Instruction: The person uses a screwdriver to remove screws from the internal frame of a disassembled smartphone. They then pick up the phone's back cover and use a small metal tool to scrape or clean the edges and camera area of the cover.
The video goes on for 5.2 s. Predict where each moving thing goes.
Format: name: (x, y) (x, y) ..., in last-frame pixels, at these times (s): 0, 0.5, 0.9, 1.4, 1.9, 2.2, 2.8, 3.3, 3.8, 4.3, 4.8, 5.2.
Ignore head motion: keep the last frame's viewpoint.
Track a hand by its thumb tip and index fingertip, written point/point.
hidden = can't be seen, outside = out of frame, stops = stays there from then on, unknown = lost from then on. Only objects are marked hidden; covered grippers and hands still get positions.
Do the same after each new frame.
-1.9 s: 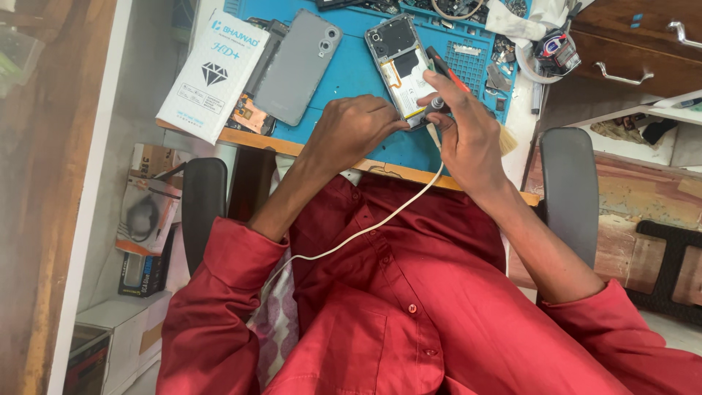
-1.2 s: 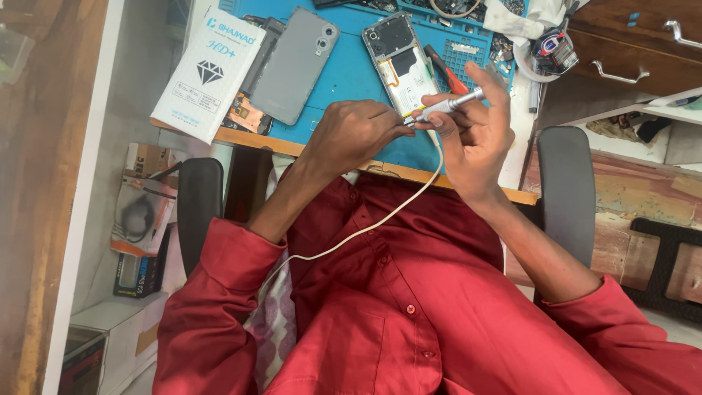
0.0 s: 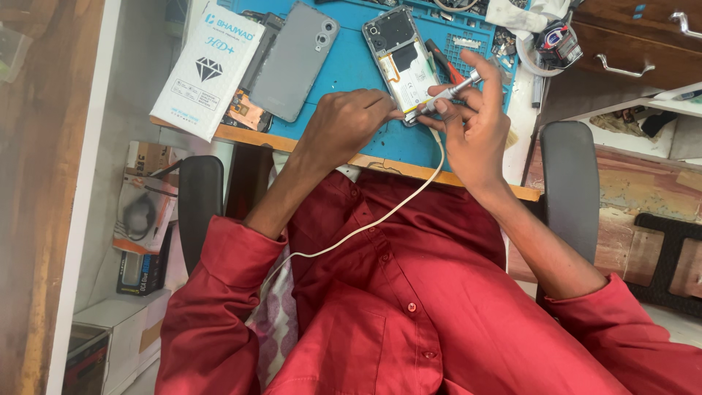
silver precision screwdriver: (444, 98) (443, 98) (442, 98) (443, 97) (443, 97) (445, 95) (450, 95) (448, 99) (438, 103) (430, 105) stops
left hand: (399, 113)/(384, 113) (400, 117)/(386, 114) (400, 122)/(390, 116) (401, 132)/(397, 122) (406, 133)/(395, 123) (404, 127)/(397, 121) (403, 126)/(401, 117) (397, 118)/(390, 110) (400, 121)/(386, 115) (395, 117)/(392, 111) (400, 125)/(386, 119) (403, 125)/(382, 120)
right hand: (439, 101)/(465, 56) (437, 103)/(462, 57) (436, 102)/(462, 56) (439, 100)/(465, 56) (436, 100)/(467, 56) (437, 100)/(473, 59) (442, 100)/(479, 59) (442, 102)/(473, 62) (432, 109)/(452, 67) (431, 110)/(420, 78) (422, 119)/(420, 85) (422, 117)/(420, 79)

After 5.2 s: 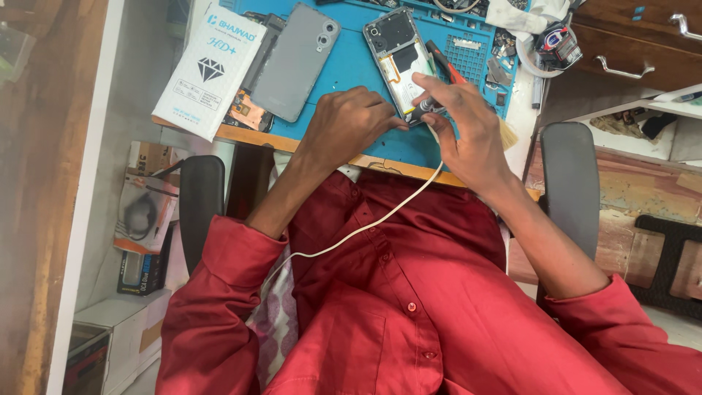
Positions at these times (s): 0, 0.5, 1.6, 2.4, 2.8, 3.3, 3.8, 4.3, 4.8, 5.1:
silver precision screwdriver: (427, 105) (426, 104) (425, 109) (419, 108) (424, 106) (447, 90) (436, 96) (431, 102) stops
left hand: (404, 126)/(383, 121) (396, 124)/(379, 122) (400, 122)/(379, 119) (399, 123)/(377, 122) (400, 125)/(380, 122) (402, 125)/(380, 122) (404, 124)/(387, 121) (409, 128)/(393, 110) stops
right hand: (422, 118)/(420, 81) (421, 117)/(417, 84) (430, 116)/(414, 86) (421, 117)/(407, 83) (415, 114)/(412, 79) (437, 96)/(475, 50) (429, 104)/(464, 58) (423, 112)/(457, 66) (427, 105)/(444, 58) (424, 106)/(438, 59)

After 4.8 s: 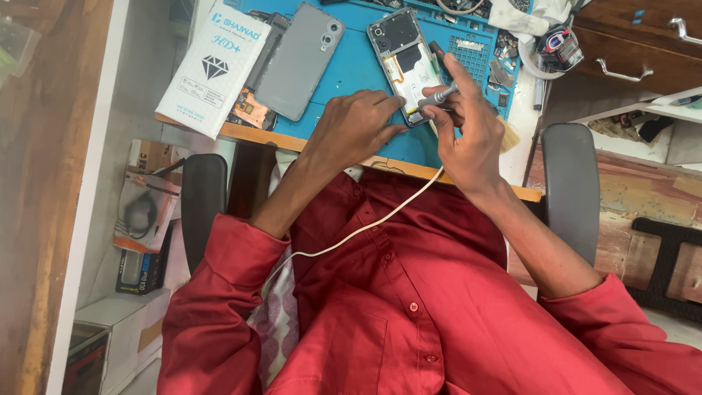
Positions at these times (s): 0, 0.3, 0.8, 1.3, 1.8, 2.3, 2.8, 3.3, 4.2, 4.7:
silver precision screwdriver: (435, 99) (435, 99) (429, 98) (428, 101) (425, 107) (419, 104) (410, 101) (332, 57) (341, 79) (341, 79)
grey phone back cover: (299, 61) (299, 61) (299, 61) (299, 61) (299, 61) (306, 57) (249, 37) (268, 50) (286, 63) (315, 82)
black glue tube with metal nozzle: (560, 47) (560, 47) (560, 47) (560, 47) (560, 47) (560, 47) (560, 47) (560, 47) (546, 58) (575, 35)
left hand: (404, 133)/(399, 105) (403, 132)/(399, 106) (402, 131)/(399, 105) (402, 134)/(399, 107) (311, 45)/(310, 30) (332, 68)/(288, 23) (235, 5)/outside (315, 53)/(277, 7) (282, 32)/(285, 9) (324, 51)/(306, 8)
right hand: (433, 105)/(452, 58) (430, 106)/(446, 60) (437, 105)/(428, 72) (434, 109)/(420, 73) (437, 113)/(412, 82) (431, 112)/(423, 75) (416, 103)/(437, 39) (345, 66)/(334, 29) (549, 52)/(554, 27) (540, 46)/(565, 27)

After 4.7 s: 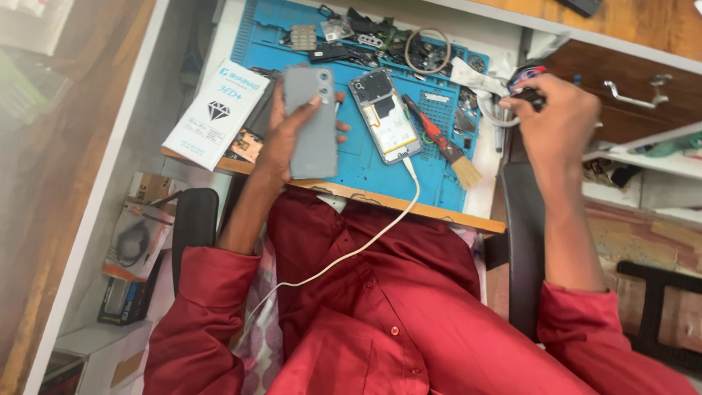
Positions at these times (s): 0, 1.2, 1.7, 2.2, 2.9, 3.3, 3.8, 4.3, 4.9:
grey phone back cover: (310, 122) (367, 184) (371, 187) (367, 184) (366, 167) (362, 162) (359, 161) (340, 165) (335, 148)
black glue tube with metal nozzle: (528, 87) (390, 139) (387, 161) (382, 166) (395, 142) (411, 145) (412, 146) (449, 111) (425, 121)
left hand: (319, 97)/(305, 62) (381, 152)/(403, 167) (383, 156)/(402, 167) (377, 153)/(400, 166) (387, 165)/(403, 155) (397, 172)/(390, 165) (387, 152)/(386, 165) (365, 147)/(366, 160) (348, 125)/(337, 77)
right hand: (503, 94)/(522, 80) (401, 151)/(399, 123) (413, 157)/(398, 138) (408, 168)/(392, 146) (411, 159)/(402, 153) (417, 151)/(408, 137) (419, 148)/(413, 143) (463, 109)/(454, 90) (440, 119)/(422, 102)

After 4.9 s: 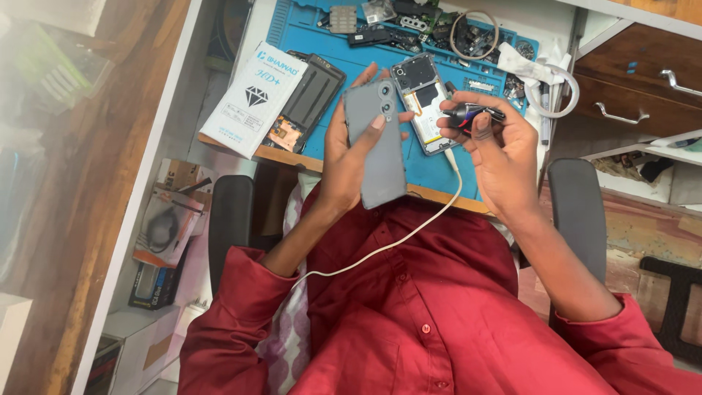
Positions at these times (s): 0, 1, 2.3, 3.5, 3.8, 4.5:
grey phone back cover: (375, 143) (395, 197) (402, 199) (411, 205) stops
black glue tube with metal nozzle: (469, 116) (426, 179) (438, 180) (448, 185) stops
left hand: (383, 117)/(372, 67) (336, 179)/(408, 120) (353, 191)/(409, 123) (364, 193)/(419, 129) (364, 196)/(421, 130) (369, 196)/(422, 133)
right hand: (482, 114)/(461, 95) (402, 167)/(415, 139) (429, 163)/(429, 137) (430, 184)/(434, 148) stops

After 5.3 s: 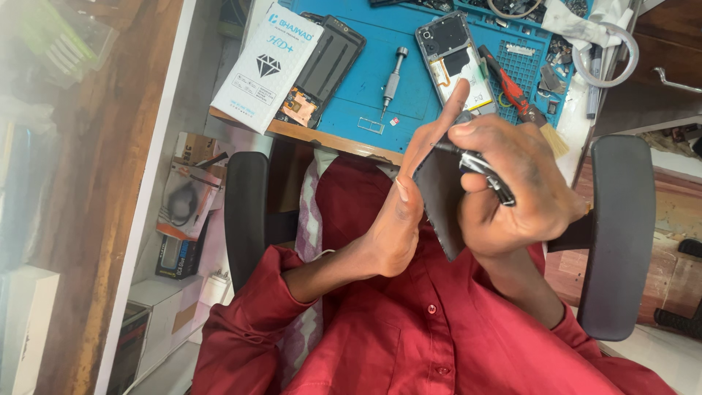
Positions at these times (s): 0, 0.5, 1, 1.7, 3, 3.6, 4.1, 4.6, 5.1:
black glue tube with metal nozzle: (483, 170) (487, 164) (479, 170) (488, 160) (501, 150) (522, 137) (512, 146) (508, 149) (504, 154)
left hand: (397, 188)/(453, 104) (393, 185)/(447, 107) (390, 185)/(444, 104) (389, 186)/(441, 105) (391, 187)/(446, 108) (388, 193)/(440, 88) (389, 190)/(449, 110) stops
right hand: (470, 159)/(477, 121) (467, 156)/(477, 121) (459, 158)/(473, 120) (466, 153)/(480, 114) (483, 124)/(500, 102) (504, 120)/(513, 94) (492, 133)/(507, 98) (487, 131)/(504, 103) (485, 139)/(503, 108)

